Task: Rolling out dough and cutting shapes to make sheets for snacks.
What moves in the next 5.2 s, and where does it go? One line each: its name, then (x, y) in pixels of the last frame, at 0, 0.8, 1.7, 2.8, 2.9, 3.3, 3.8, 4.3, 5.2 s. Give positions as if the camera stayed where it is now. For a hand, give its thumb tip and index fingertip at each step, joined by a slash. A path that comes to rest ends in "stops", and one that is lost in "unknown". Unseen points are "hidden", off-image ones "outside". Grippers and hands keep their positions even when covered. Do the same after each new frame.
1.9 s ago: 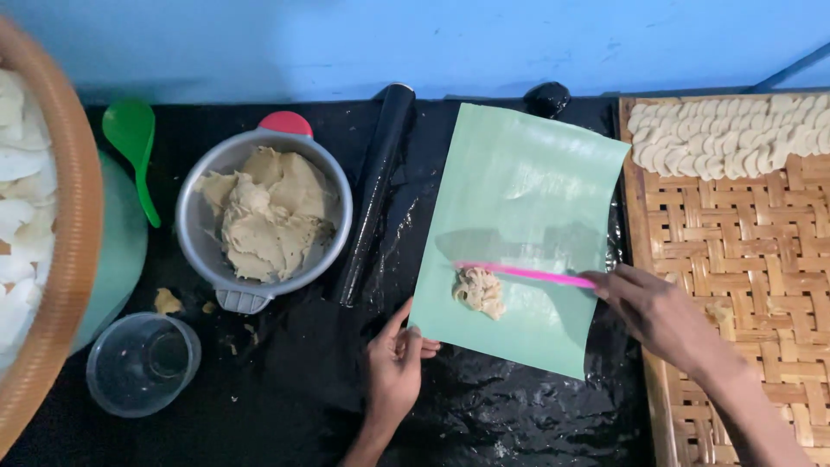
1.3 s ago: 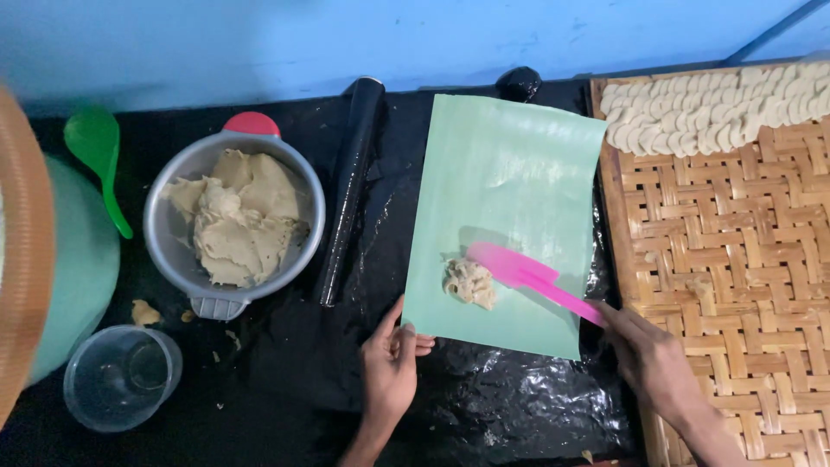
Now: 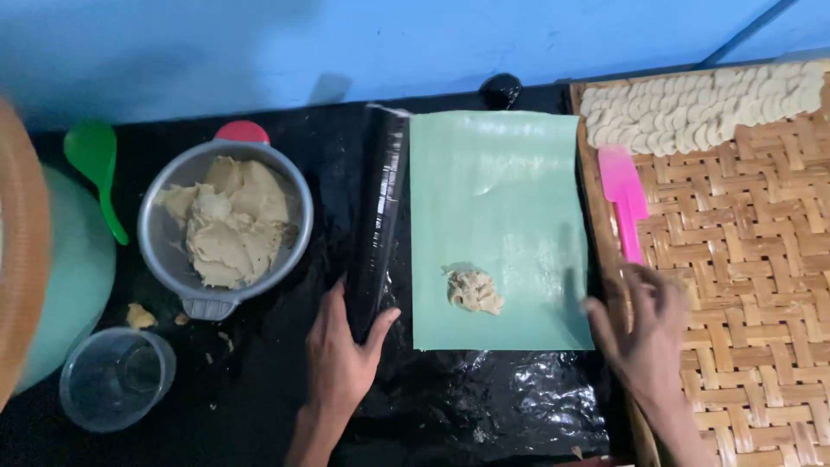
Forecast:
black rolling pin: (377, 223) (447, 284) (449, 264) (460, 290) (462, 301) (460, 268) (469, 251) (470, 288) (460, 269)
left hand: (388, 308)/(342, 278) (403, 302)/(426, 262) (428, 293)/(424, 248) (424, 308)/(431, 263) (412, 315)/(429, 280) (432, 287)/(438, 250) (461, 226)/(437, 181) (430, 308)/(433, 259) (412, 297)/(414, 257)
right hand: (586, 306)/(620, 266) (517, 276)/(524, 242) (514, 235)/(510, 223) (499, 307)/(518, 265) (506, 327)/(515, 284) (507, 287)/(521, 244) (513, 213)/(522, 175) (506, 311)/(526, 267) (543, 339)/(537, 307)

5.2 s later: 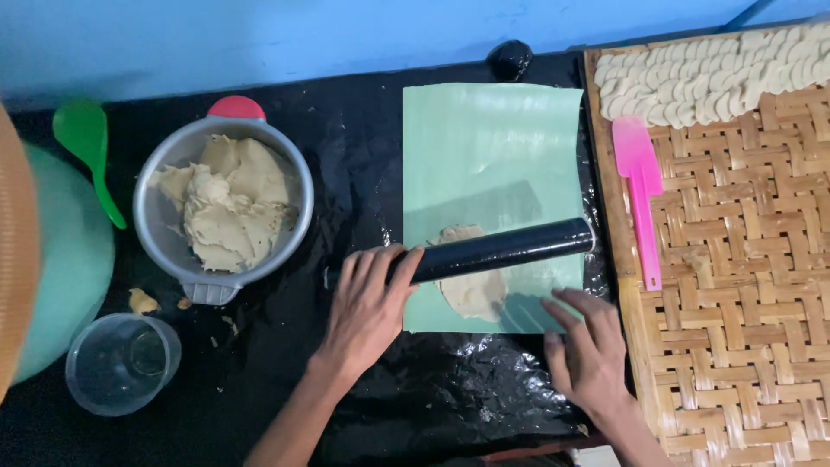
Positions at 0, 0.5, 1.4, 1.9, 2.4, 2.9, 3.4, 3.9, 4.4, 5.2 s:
black rolling pin: (464, 257) (468, 253) (474, 276) (475, 250) (473, 286) (468, 271) (475, 250) (473, 249) (472, 268) (470, 273)
light green sheet: (493, 209) (493, 209) (493, 209) (493, 209) (492, 204) (489, 226) stops
left hand: (413, 286)/(416, 245) (432, 273)/(432, 227) (448, 297)/(431, 246) (457, 230)/(429, 180) (427, 299)/(428, 263) (425, 298)/(427, 260) (453, 258)/(425, 208) (454, 263)/(425, 206) (450, 279)/(419, 229) (447, 298)/(423, 253)
right hand: (550, 331)/(544, 298) (517, 246)/(526, 207) (516, 283)/(536, 237) (518, 222)/(542, 172) (512, 352)/(506, 325) (535, 347)/(527, 317) (504, 240)/(506, 199) (504, 225)/(524, 180) (505, 271)/(523, 226) (496, 283)/(529, 226)

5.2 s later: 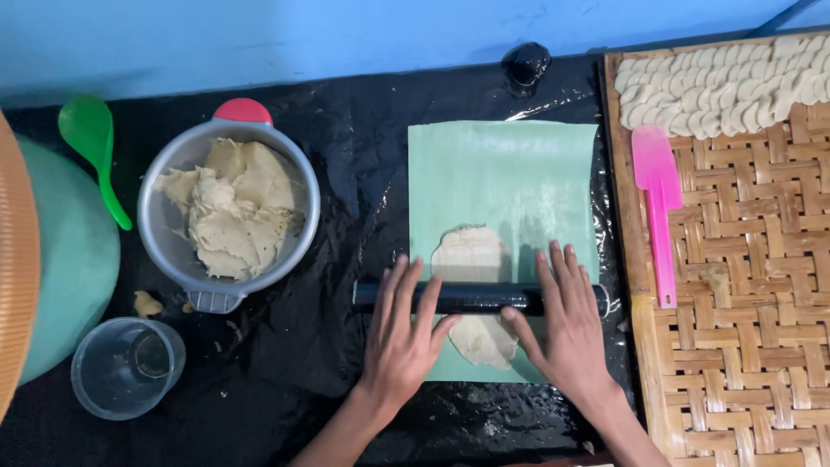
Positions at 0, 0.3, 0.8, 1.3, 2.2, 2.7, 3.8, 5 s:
black rolling pin: (481, 298) (480, 283) (481, 220) (473, 243) (471, 240) (477, 190) (470, 254) (473, 188)
light green sheet: (502, 249) (502, 249) (502, 249) (502, 249) (502, 249) (502, 249) (502, 249) (493, 272)
left hand: (457, 322)/(433, 276) (449, 289)/(433, 250) (460, 158)/(429, 104) (441, 268)/(435, 224) (453, 227)/(422, 181) (463, 117)/(422, 68) (438, 277)/(433, 240) (453, 213)/(437, 172)
right hand: (508, 310)/(545, 252) (515, 289)/(534, 244) (508, 148)/(535, 98) (524, 156)/(538, 128) (506, 231)/(527, 183) (529, 113)/(552, 81) (508, 275)/(519, 240) (511, 143)/(511, 139)

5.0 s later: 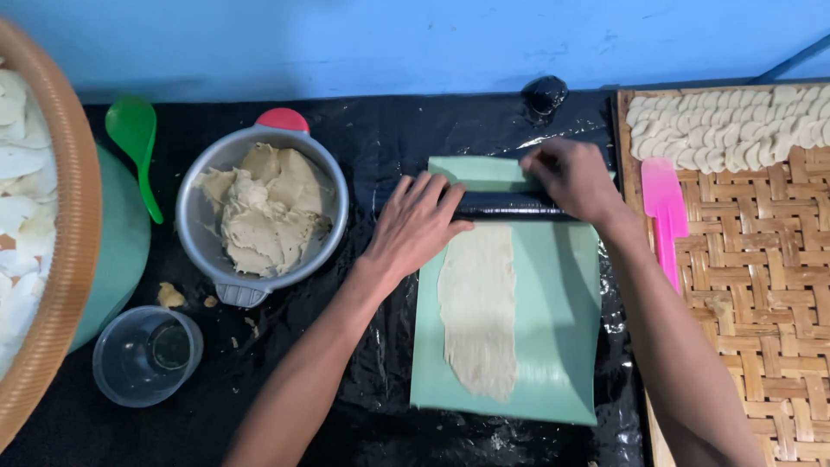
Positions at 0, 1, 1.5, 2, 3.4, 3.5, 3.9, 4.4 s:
black rolling pin: (490, 206) (493, 245) (495, 255) (505, 300) (498, 299) (497, 313) (504, 353) (365, 224)
light green sheet: (507, 285) (502, 235) stops
left hand: (470, 229)/(457, 190) (458, 278)/(435, 233) (456, 226)/(430, 185) (460, 328)/(439, 275) (455, 295)/(429, 250) (458, 329)/(431, 279) (439, 380)/(440, 352) (363, 300)/(334, 285)
right hand: (526, 168)/(526, 165) (531, 274)/(552, 228) (530, 217)/(557, 175) (533, 352)/(567, 292) (541, 296)/(568, 250) (541, 329)/(571, 283) (576, 383)/(609, 349) (655, 287)/(675, 290)

